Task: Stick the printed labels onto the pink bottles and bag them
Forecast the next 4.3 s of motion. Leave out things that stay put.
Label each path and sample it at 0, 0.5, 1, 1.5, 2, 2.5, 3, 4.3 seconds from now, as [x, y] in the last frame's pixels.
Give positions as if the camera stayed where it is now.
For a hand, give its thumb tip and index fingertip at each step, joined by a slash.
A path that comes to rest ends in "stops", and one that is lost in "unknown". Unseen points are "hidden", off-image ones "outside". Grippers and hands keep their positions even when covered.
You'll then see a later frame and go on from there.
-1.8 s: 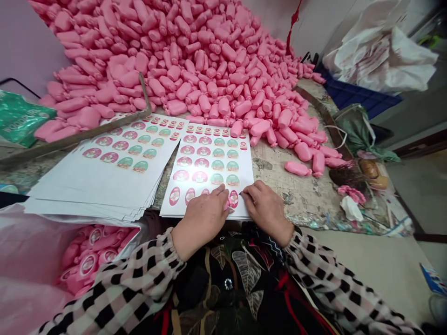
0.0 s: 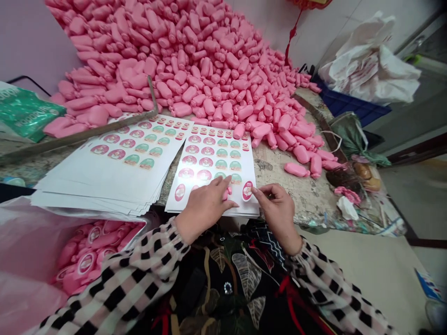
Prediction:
pink plastic bottle: [296, 169] [296, 169] [296, 169] [296, 169] [296, 169] [292, 170] [214, 218] [215, 201]
oval pink label: [247, 191] [227, 194] [223, 194] [223, 197] hidden hidden hidden hidden
small metal blade: hidden hidden hidden hidden [261, 187] [252, 195] [239, 207] hidden
left hand: [238, 202]/[233, 177] [215, 166]/[236, 176] [217, 167]/[236, 177] [235, 209]/[232, 190] unknown
right hand: [255, 189]/[258, 193] [236, 190]/[238, 194] [232, 190]/[235, 195] [241, 190]/[243, 188] [260, 188]/[257, 181] [296, 177]/[295, 170] [236, 216]/[225, 194] [233, 194]/[232, 196]

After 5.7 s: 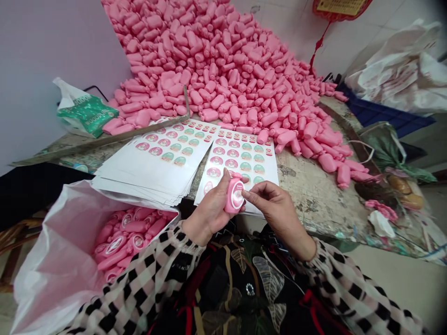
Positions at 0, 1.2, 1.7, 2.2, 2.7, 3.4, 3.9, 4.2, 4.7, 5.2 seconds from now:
pink plastic bottle: [235, 194] [206, 207] hidden hidden hidden hidden hidden hidden hidden hidden
pink plastic bottle: [263, 136] [263, 136] [263, 136] [263, 148] [263, 156] [227, 208] [231, 216] stops
oval pink label: [237, 195] [202, 211] hidden hidden hidden hidden hidden hidden hidden hidden
oval pink label: [234, 193] [234, 193] [234, 193] [234, 193] [234, 193] [234, 193] [234, 193] [234, 193] [234, 193] [238, 184]
small metal blade: hidden [259, 183] hidden hidden hidden [243, 189] [243, 190] [242, 191] hidden hidden
left hand: [230, 170]/[244, 178] [229, 213]/[227, 204] unknown
right hand: [245, 193]/[250, 196] [253, 182]/[254, 180] unknown

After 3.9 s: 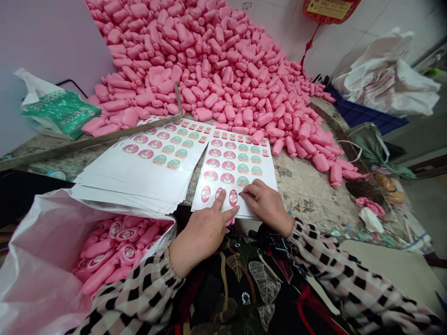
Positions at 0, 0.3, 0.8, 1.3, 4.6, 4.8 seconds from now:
pink plastic bottle: [278, 146] [278, 146] [278, 146] [278, 146] [277, 157] [245, 181]
oval pink label: [233, 197] [233, 197] [233, 197] [238, 188] hidden hidden
left hand: [224, 225]/[238, 207] [223, 225]/[238, 208] [227, 227]/[242, 205] [226, 228]/[242, 209] [77, 251]/[65, 236] [137, 216]/[142, 206]
right hand: [244, 193]/[244, 196] [244, 195]/[243, 197] [240, 195]/[243, 199] [243, 185]/[249, 190] [271, 158]/[275, 147] [245, 182]/[242, 169]

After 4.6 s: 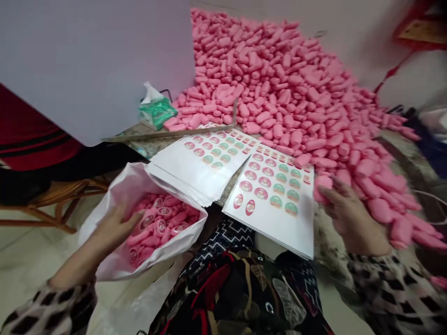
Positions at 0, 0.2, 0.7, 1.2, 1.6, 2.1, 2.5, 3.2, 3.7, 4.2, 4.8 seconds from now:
pink plastic bottle: [323, 187] [284, 200] [237, 208] [247, 229] [247, 230] [249, 231] [248, 231] [257, 215] [258, 215] [261, 216] [266, 225]
oval pink label: [250, 207] [250, 207] [250, 207] [250, 207] [250, 207] [251, 207] [258, 202] [260, 216] [258, 215] [259, 215] [264, 227]
small metal blade: hidden hidden [269, 207] [264, 207] [260, 207] hidden hidden hidden hidden hidden [279, 215]
left hand: [146, 209]/[141, 196] [192, 199]/[193, 193] [247, 217]/[244, 211] [242, 231]/[258, 217] [241, 232]/[257, 218] [242, 231]/[259, 215] [241, 231]/[257, 218] [257, 190]/[270, 198] [260, 190]/[271, 198] [257, 190]/[272, 201] [278, 222]/[276, 220]
right hand: [317, 186]/[324, 176] [285, 201]/[283, 188] [270, 209]/[265, 208] [264, 206]/[263, 209] [264, 209]/[261, 212] [258, 206]/[260, 211] [266, 202]/[267, 207] [271, 216]/[273, 221] [268, 217]/[269, 220] [267, 216]/[269, 221] [272, 215]/[277, 215]

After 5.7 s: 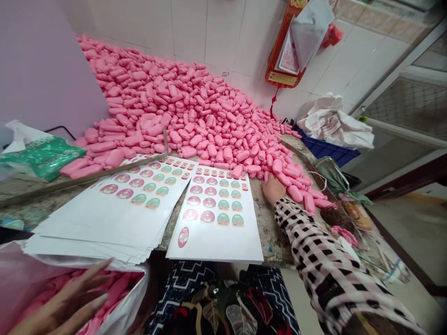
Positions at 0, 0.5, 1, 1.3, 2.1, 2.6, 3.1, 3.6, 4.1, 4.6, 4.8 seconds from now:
pink plastic bottle: [267, 177] [203, 273] [175, 270] [188, 267] [190, 269] [190, 267] [190, 269] [171, 281] [199, 260] stops
oval pink label: [183, 237] [183, 237] [183, 237] [183, 237] [183, 237] [182, 238] [181, 238] [200, 246] [201, 262] stops
right hand: [265, 181]/[268, 175] [227, 276]/[204, 259] [196, 232]/[194, 231] [196, 232]/[196, 232] [196, 238]/[193, 240] [186, 235]/[192, 238] [184, 234]/[193, 236] [204, 244]/[212, 246] [208, 262]/[216, 262] stops

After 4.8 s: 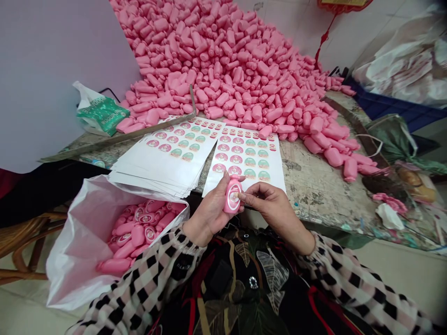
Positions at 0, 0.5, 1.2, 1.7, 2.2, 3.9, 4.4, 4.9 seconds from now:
pink plastic bottle: [233, 196] [234, 196] [236, 198] [238, 199] [242, 204] hidden hidden hidden
oval pink label: [234, 195] [235, 196] [236, 199] [237, 201] [242, 205] hidden hidden hidden
left hand: [231, 173]/[245, 179] [229, 171]/[246, 177] [231, 173]/[248, 178] [232, 175]/[248, 182] [235, 180]/[249, 190] unknown
right hand: [240, 195]/[246, 198] [242, 194]/[244, 198] [244, 197]/[247, 199] [241, 200]/[250, 195] [245, 199]/[254, 190] [342, 158]/[341, 151] [355, 163]/[353, 162] unknown

